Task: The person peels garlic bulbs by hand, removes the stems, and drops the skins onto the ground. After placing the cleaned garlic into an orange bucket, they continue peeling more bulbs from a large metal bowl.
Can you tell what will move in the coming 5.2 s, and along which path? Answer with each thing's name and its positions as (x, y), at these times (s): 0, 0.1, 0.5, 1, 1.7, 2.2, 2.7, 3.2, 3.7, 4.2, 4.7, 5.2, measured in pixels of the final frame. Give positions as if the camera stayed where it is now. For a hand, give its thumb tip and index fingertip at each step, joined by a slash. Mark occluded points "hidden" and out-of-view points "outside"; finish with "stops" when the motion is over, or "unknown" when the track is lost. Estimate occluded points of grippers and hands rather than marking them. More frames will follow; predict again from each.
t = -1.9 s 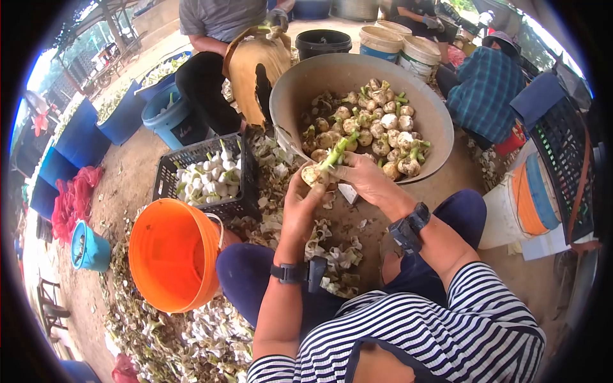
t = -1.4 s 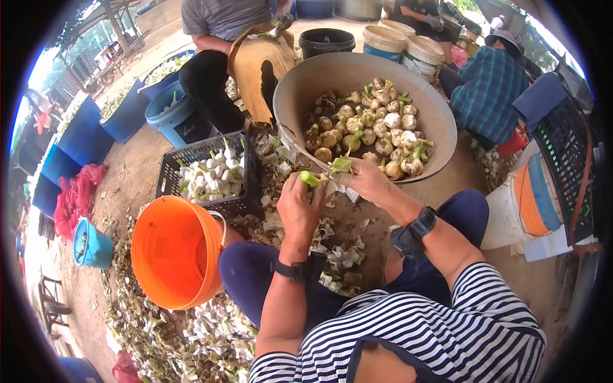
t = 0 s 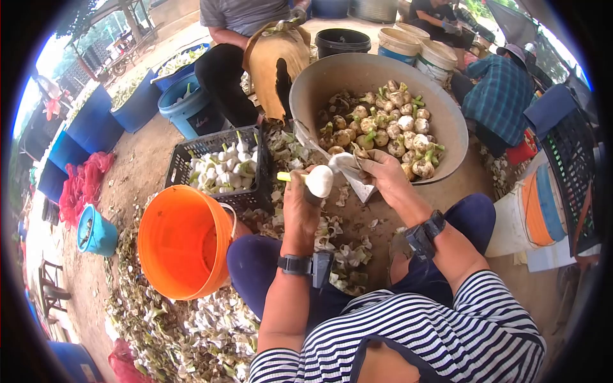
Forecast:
garlic bulb with green stem: (318, 181) (304, 183) (189, 234) hidden hidden hidden hidden hidden hidden hidden hidden hidden
garlic bulb with green stem: (423, 169) (423, 169) (423, 169) (416, 164) (359, 179) (349, 168) (340, 176) (318, 171) (328, 178) (319, 178) (330, 186) hidden
left hand: (289, 171)/(306, 168) (276, 172)/(304, 168) (221, 186)/(230, 172) (315, 164)/(323, 164) (367, 193)/(350, 167) (340, 174)/(339, 158) (343, 178)/(335, 167) (298, 171)/(305, 167) (318, 177)/(329, 170) (292, 172)/(307, 169) (305, 172)/(316, 168) (282, 166)/(302, 165)
right hand: (362, 159)/(358, 159) (360, 175)/(357, 174) (426, 145)/(414, 137) (420, 149)/(421, 147) (370, 164)/(360, 147) (372, 156)/(360, 149) (361, 174)/(357, 167) (367, 199)/(361, 194) (355, 183)/(353, 173) (423, 124)/(413, 137) (363, 169)/(358, 160) (411, 149)/(408, 146)

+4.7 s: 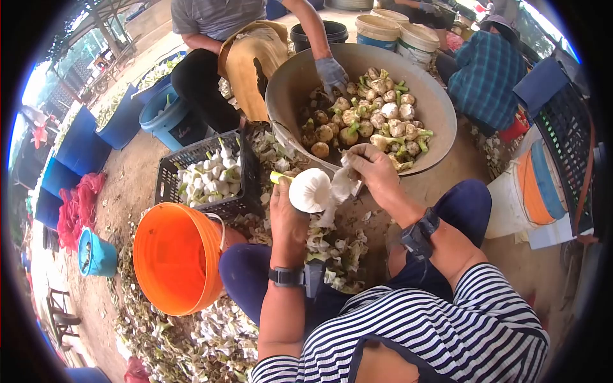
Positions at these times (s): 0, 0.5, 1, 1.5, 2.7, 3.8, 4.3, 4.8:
garlic bulb with green stem: (379, 143) (379, 143) (368, 138) (342, 174) (322, 171) (302, 175) (307, 185) (311, 185)
left hand: (282, 178)/(294, 172) (259, 174)/(280, 170) (303, 168)/(309, 164) (349, 193)/(327, 162) (305, 178)/(320, 167) (287, 176)/(289, 174) (292, 179)/(310, 173) (326, 189)/(315, 169)
right hand: (343, 168)/(338, 158) (397, 137)/(394, 135) (382, 132)/(378, 124) (359, 154)/(353, 135) (346, 168)/(339, 159) (356, 203)/(342, 186) (327, 205)/(320, 190) (340, 170)/(333, 157)

